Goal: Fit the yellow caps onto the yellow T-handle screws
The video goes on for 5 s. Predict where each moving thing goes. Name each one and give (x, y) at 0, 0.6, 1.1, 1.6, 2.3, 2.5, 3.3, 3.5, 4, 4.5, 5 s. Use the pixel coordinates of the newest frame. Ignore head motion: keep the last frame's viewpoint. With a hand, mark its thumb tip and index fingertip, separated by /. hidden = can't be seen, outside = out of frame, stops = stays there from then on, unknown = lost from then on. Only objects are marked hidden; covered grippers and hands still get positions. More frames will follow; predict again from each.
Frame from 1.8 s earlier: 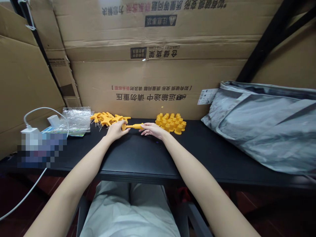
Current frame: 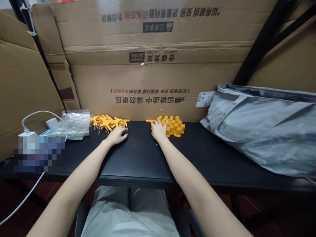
yellow T-handle screw: hidden hidden hidden hidden (119, 128) (122, 134) (126, 131) stops
yellow cap: hidden (166, 134) (141, 132) (139, 132) (137, 132) stops
left hand: (127, 134)/(129, 132) (118, 129)/(122, 126) (112, 129)/(116, 123) (108, 130)/(111, 126) (113, 127)/(117, 124) (115, 127)/(119, 124) (125, 132)/(126, 128) (126, 132)/(126, 130) stops
right hand: (154, 128)/(151, 125) (164, 126)/(167, 122) (139, 138)/(139, 132) unknown

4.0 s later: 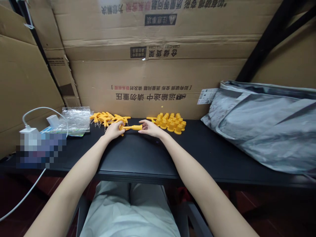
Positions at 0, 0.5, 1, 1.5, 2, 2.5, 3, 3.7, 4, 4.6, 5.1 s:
right hand: (138, 132)/(138, 123) (139, 127)/(141, 126) (138, 123)/(141, 127) (138, 123)/(142, 127) (138, 119)/(140, 128) (136, 129)/(137, 127) (135, 129)/(139, 129) (136, 129)/(138, 127) (136, 130)/(138, 127) (136, 126)/(140, 129) (136, 127)/(137, 128)

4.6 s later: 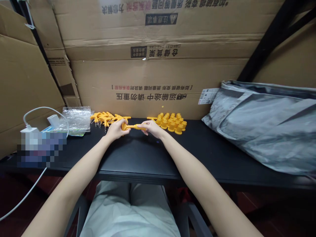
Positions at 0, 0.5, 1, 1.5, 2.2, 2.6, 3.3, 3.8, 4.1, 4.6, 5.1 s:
yellow T-handle screw: (127, 126) (127, 126) (127, 126) (127, 126) (149, 107) (148, 115) (150, 117) stops
yellow cap: (140, 127) (139, 126) (140, 126) (139, 126) (159, 113) (152, 122) (152, 122) (152, 123) (152, 123) (152, 123) hidden
left hand: (129, 129)/(127, 125) (129, 129)/(127, 125) (129, 129)/(126, 124) (129, 129)/(127, 124) (127, 130)/(128, 124) (126, 132)/(128, 130) (124, 133)/(128, 127) (122, 133)/(125, 128) stops
right hand: (136, 126)/(140, 129) (136, 127)/(137, 128) (136, 128)/(138, 128) (136, 127)/(138, 129) (153, 112)/(155, 111) (151, 124)/(150, 118) (149, 126)/(149, 120) (160, 124)/(159, 119) (155, 126)/(152, 122) (141, 131)/(141, 127) (147, 127)/(143, 124)

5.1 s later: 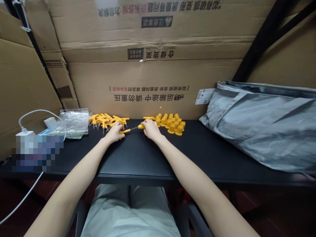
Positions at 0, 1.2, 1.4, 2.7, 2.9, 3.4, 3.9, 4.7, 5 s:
right hand: (146, 128)/(141, 125) (143, 127)/(137, 124) (140, 129)/(134, 126) (139, 132)/(134, 125) (140, 133)/(136, 123) (140, 122)/(140, 127) (140, 120)/(142, 131) (138, 122)/(140, 130) (136, 131)/(136, 125)

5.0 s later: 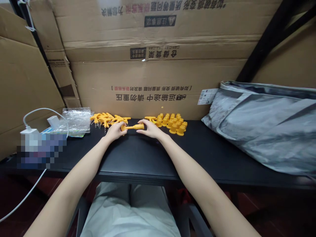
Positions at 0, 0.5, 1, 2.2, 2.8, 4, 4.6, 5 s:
right hand: (137, 130)/(137, 125) (137, 133)/(139, 132) (136, 133)/(135, 131) (136, 133)/(135, 130) (135, 129)/(138, 131) (135, 131)/(139, 129) stops

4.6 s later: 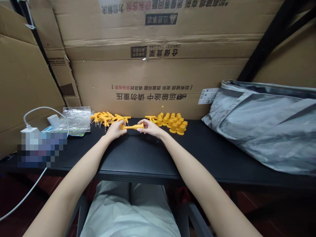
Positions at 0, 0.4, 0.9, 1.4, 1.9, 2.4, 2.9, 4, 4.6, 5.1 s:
yellow T-handle screw: (126, 127) (127, 128) (127, 128) (127, 128) (127, 128) (128, 127) (127, 128) (129, 126) (125, 126) (145, 113)
yellow cap: (139, 126) (139, 127) (139, 127) (139, 127) (138, 128) (140, 126) (140, 126) (142, 129) (136, 126) (149, 120)
right hand: (136, 130)/(138, 126) (136, 127)/(139, 127) (136, 130)/(139, 127) (136, 128)/(140, 128) (136, 132)/(136, 128) (135, 129)/(137, 131) (135, 131)/(136, 128) (136, 125)/(137, 129) (135, 126)/(135, 125) (149, 122)/(146, 116)

